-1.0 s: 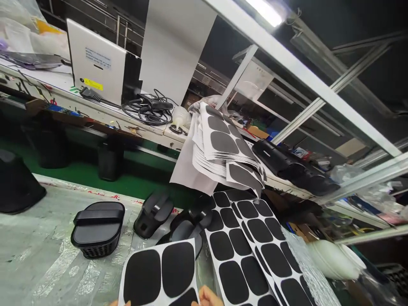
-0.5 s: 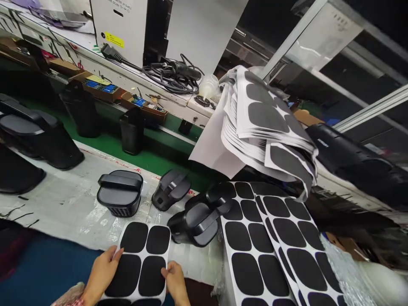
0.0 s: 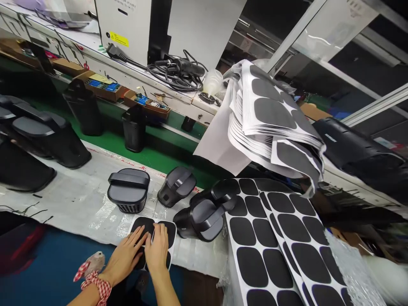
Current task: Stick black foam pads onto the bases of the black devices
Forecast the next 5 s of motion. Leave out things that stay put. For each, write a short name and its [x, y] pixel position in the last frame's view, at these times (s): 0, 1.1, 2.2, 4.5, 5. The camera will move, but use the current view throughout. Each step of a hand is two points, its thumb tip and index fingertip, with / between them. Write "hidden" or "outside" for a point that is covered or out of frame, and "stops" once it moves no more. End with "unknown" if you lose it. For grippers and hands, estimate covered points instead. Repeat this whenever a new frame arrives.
white backing sheet of black foam pads: [150, 247] [152, 220] [152, 220] hidden hidden
black speaker with handle: [128, 190] [128, 190] [128, 190] [120, 218] [132, 223]
black foam pad with cutout: [142, 228] [140, 233] hidden [144, 175] [164, 179]
left hand: [137, 248]/[149, 232] [136, 226]/[145, 220] [150, 222]/[146, 221] unknown
right hand: [157, 237]/[156, 227] [150, 232]/[150, 225] [152, 242]/[146, 240] [124, 205]/[143, 184] [153, 202]/[167, 196]

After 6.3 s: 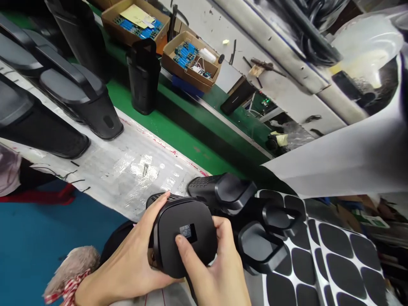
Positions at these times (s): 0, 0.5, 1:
left hand: [180, 267]/[163, 196] [181, 271]/[165, 196] [170, 254]/[184, 223]
right hand: [186, 233]/[197, 227] [187, 232]/[197, 230] [200, 219]/[197, 228]

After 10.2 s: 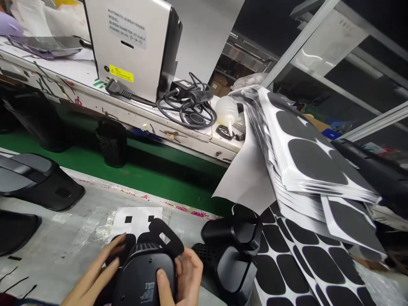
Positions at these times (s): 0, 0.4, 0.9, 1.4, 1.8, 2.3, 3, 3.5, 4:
black speaker with handle: [145, 274] [145, 282] [148, 282] [148, 278] [145, 277] [143, 277] [143, 286] [146, 293] [147, 290]
black foam pad with cutout: [166, 237] [198, 250] [151, 285] [150, 280] [149, 282] [145, 288] [145, 297] [146, 305] [148, 302]
left hand: [130, 263]/[130, 232] [132, 290]/[138, 247] [139, 298]/[128, 244] [134, 301]/[131, 245] [130, 298]/[143, 264] [126, 302]/[143, 269] [124, 304]/[142, 275] outside/[144, 284] outside/[145, 283]
right hand: [168, 261]/[183, 249] [200, 245]/[212, 225] [155, 275]/[168, 246] [151, 269]/[168, 245] [152, 268]/[169, 244] [170, 248]/[167, 265] [169, 264]/[167, 270] [177, 268]/[171, 283] [177, 265]/[173, 277]

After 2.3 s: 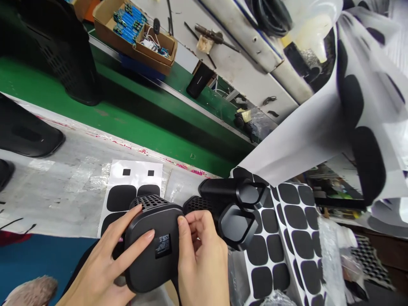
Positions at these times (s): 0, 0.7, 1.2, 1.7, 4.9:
black speaker with handle: [154, 241] [156, 248] [161, 256] [163, 253] [159, 114]
black foam pad with cutout: [157, 248] [157, 255] [159, 262] [161, 259] hidden
left hand: [134, 251]/[153, 232] [132, 252]/[152, 237] [133, 257]/[155, 244] [134, 257]/[157, 246] unknown
right hand: [186, 214]/[181, 228] [182, 226]/[179, 230] [193, 232]/[185, 244] [191, 227]/[187, 238] [143, 200]/[142, 185]

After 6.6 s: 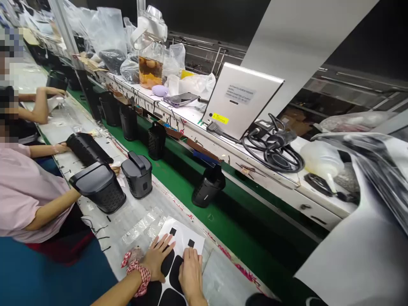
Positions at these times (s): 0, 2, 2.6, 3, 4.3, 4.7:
black speaker with handle: hidden [178, 268] [160, 292] [176, 300] outside outside
black foam pad with cutout: [166, 259] [225, 206] [236, 293] [232, 273] [208, 266] [208, 264]
right hand: [189, 266]/[182, 251] [220, 236]/[227, 210] [233, 303]/[233, 286] [229, 278]/[236, 276] [207, 274]/[221, 282] [206, 273]/[220, 281]

